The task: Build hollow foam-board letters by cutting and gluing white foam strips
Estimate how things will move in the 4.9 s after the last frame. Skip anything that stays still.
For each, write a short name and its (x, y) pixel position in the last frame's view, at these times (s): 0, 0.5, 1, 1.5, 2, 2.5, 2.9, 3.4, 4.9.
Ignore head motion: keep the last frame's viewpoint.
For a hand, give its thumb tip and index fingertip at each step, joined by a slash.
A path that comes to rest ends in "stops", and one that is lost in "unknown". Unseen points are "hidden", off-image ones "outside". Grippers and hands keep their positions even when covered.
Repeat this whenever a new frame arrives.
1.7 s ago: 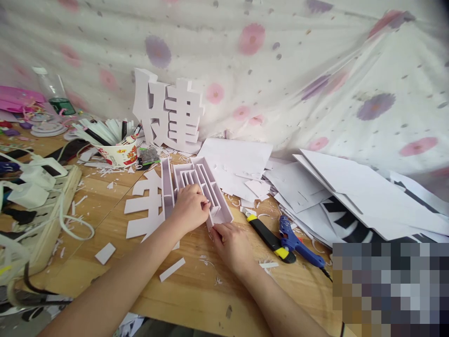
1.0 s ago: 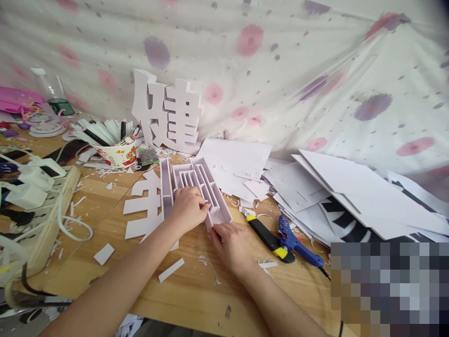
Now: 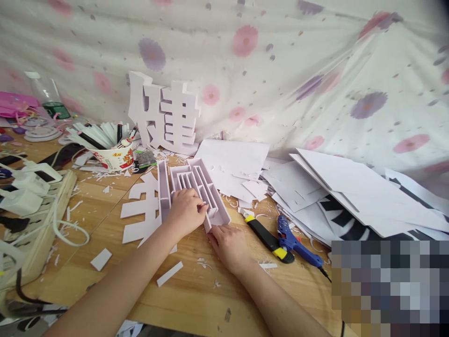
right hand: (213, 233)/(213, 238) (220, 229)/(218, 233) (215, 236)/(213, 220) (214, 237)/(210, 225) (216, 236)/(208, 226) (212, 236)/(206, 219) (213, 233)/(205, 219) (214, 234)/(206, 222) (247, 217)/(243, 220)

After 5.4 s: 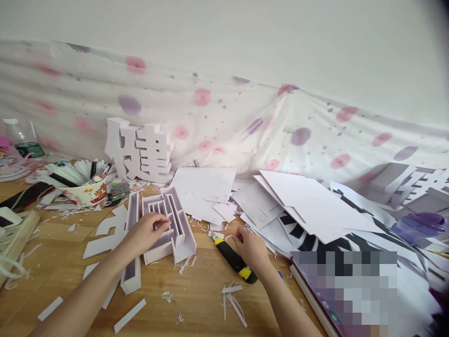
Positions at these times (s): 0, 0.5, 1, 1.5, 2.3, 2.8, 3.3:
hollow foam-board letter with raised walls: (153, 223) (153, 223) (153, 223) (156, 221) (155, 219) (146, 223) (143, 221)
flat white foam character cutout: hidden hidden hidden hidden (247, 187) (254, 167) (305, 113)
left hand: (170, 221)/(169, 226) (141, 231)/(144, 229) (143, 228)/(141, 215) (137, 227)/(136, 214) (127, 241)/(139, 216) (118, 231)/(132, 208) (120, 229)/(133, 210)
right hand: (236, 234)/(236, 239) (239, 218)/(234, 221) (231, 213)/(232, 211) (231, 195)/(233, 191) (256, 178)/(259, 168) (277, 168)/(285, 153) (341, 141)/(379, 116)

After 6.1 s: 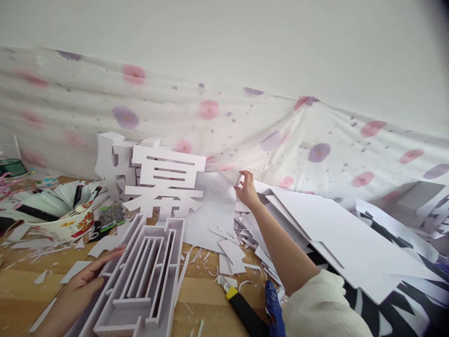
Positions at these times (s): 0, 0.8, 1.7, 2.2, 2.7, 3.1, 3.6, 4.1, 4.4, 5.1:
hollow foam-board letter with raised walls: (135, 276) (131, 279) (116, 298) (115, 294) (115, 299) (114, 303) stops
long white foam strip: hidden (219, 239) (210, 271) (229, 324) outside outside outside outside (255, 293) (257, 303)
left hand: (104, 275)/(120, 255) (103, 277)/(122, 247) (88, 300)/(108, 275) (82, 307)/(104, 282) unknown
right hand: (237, 187)/(238, 172) (171, 332)/(151, 311) (185, 329)/(170, 330) outside outside outside outside outside outside outside

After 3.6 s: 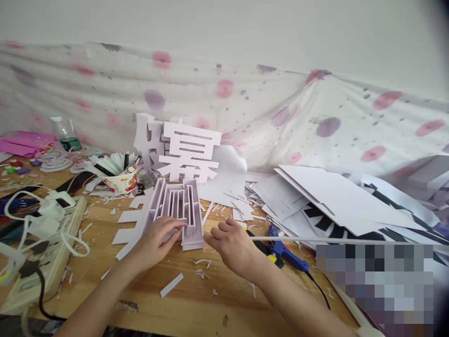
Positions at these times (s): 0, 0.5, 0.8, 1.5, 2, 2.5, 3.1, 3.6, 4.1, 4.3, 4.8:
long white foam strip: (295, 240) (294, 244) (260, 215) (261, 224) (259, 233) (259, 232) (258, 228) (257, 215) stops
left hand: (177, 232)/(186, 224) (170, 250)/(191, 236) (174, 240)/(189, 239) (176, 238)/(189, 236) (179, 241)/(190, 239) (183, 241)/(188, 241) (182, 245)/(189, 232) (180, 242)/(187, 223) (184, 231)/(186, 230) stops
right hand: (218, 242)/(208, 242) (213, 251)/(205, 248) (206, 252)/(198, 254) (217, 242)/(212, 242) (216, 243)/(212, 245) (215, 244)/(211, 246) (216, 237)/(213, 240) (211, 227)/(209, 229) (215, 227)/(212, 229) stops

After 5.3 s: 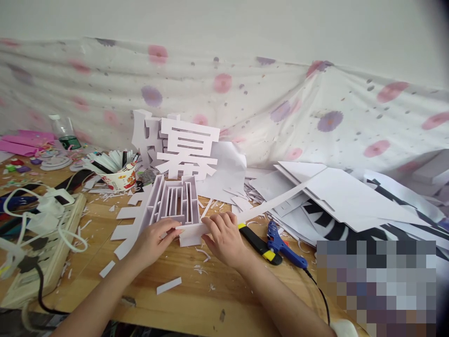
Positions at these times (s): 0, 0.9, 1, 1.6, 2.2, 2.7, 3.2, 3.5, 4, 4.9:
long white foam strip: (255, 213) (258, 205) (259, 205) (259, 194) (245, 154) (262, 172) (255, 180) (248, 180) (241, 179) (242, 176)
black and yellow utility knife: (258, 243) (258, 243) (258, 243) (258, 243) (258, 243) (258, 243) (257, 234) (254, 236) (276, 233) (269, 227)
left hand: (179, 230)/(182, 228) (189, 225)/(191, 226) (191, 224)/(193, 225) (208, 227)/(214, 231) (234, 224)/(231, 213) (242, 232)/(253, 204) (245, 229)/(259, 212) (235, 220)/(253, 200) (225, 214)/(240, 195) (237, 223)/(245, 195)
right hand: (207, 234)/(202, 222) (213, 227)/(208, 215) (218, 222)/(212, 211) (228, 207)/(234, 214) (255, 205)/(261, 186) (252, 197)/(249, 183) (248, 231)/(250, 219) (253, 241)/(252, 234) (271, 236)/(262, 225) (246, 240)/(250, 219)

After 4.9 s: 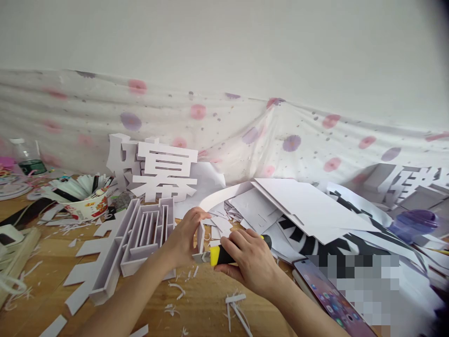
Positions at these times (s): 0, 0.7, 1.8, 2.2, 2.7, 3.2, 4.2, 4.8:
long white foam strip: (212, 199) (213, 200) (213, 201) (212, 216) (210, 225) (209, 205) (215, 201) (215, 202)
black and yellow utility knife: (232, 254) (232, 254) (249, 226) (246, 228) (232, 244) (222, 271) (229, 266) (232, 262)
left hand: (209, 250)/(215, 219) (210, 256)/(215, 223) (202, 253)/(213, 230) (200, 245)/(200, 225) (205, 255)/(200, 234) (199, 238)/(205, 229) (211, 245)/(214, 230) (206, 245)/(215, 233)
right hand: (214, 270)/(221, 245) (216, 270)/(222, 243) (232, 235)/(239, 220) (237, 227)/(238, 225) (221, 226)/(223, 227) (219, 268)/(217, 263) (224, 259)/(223, 256) (228, 255)/(226, 253)

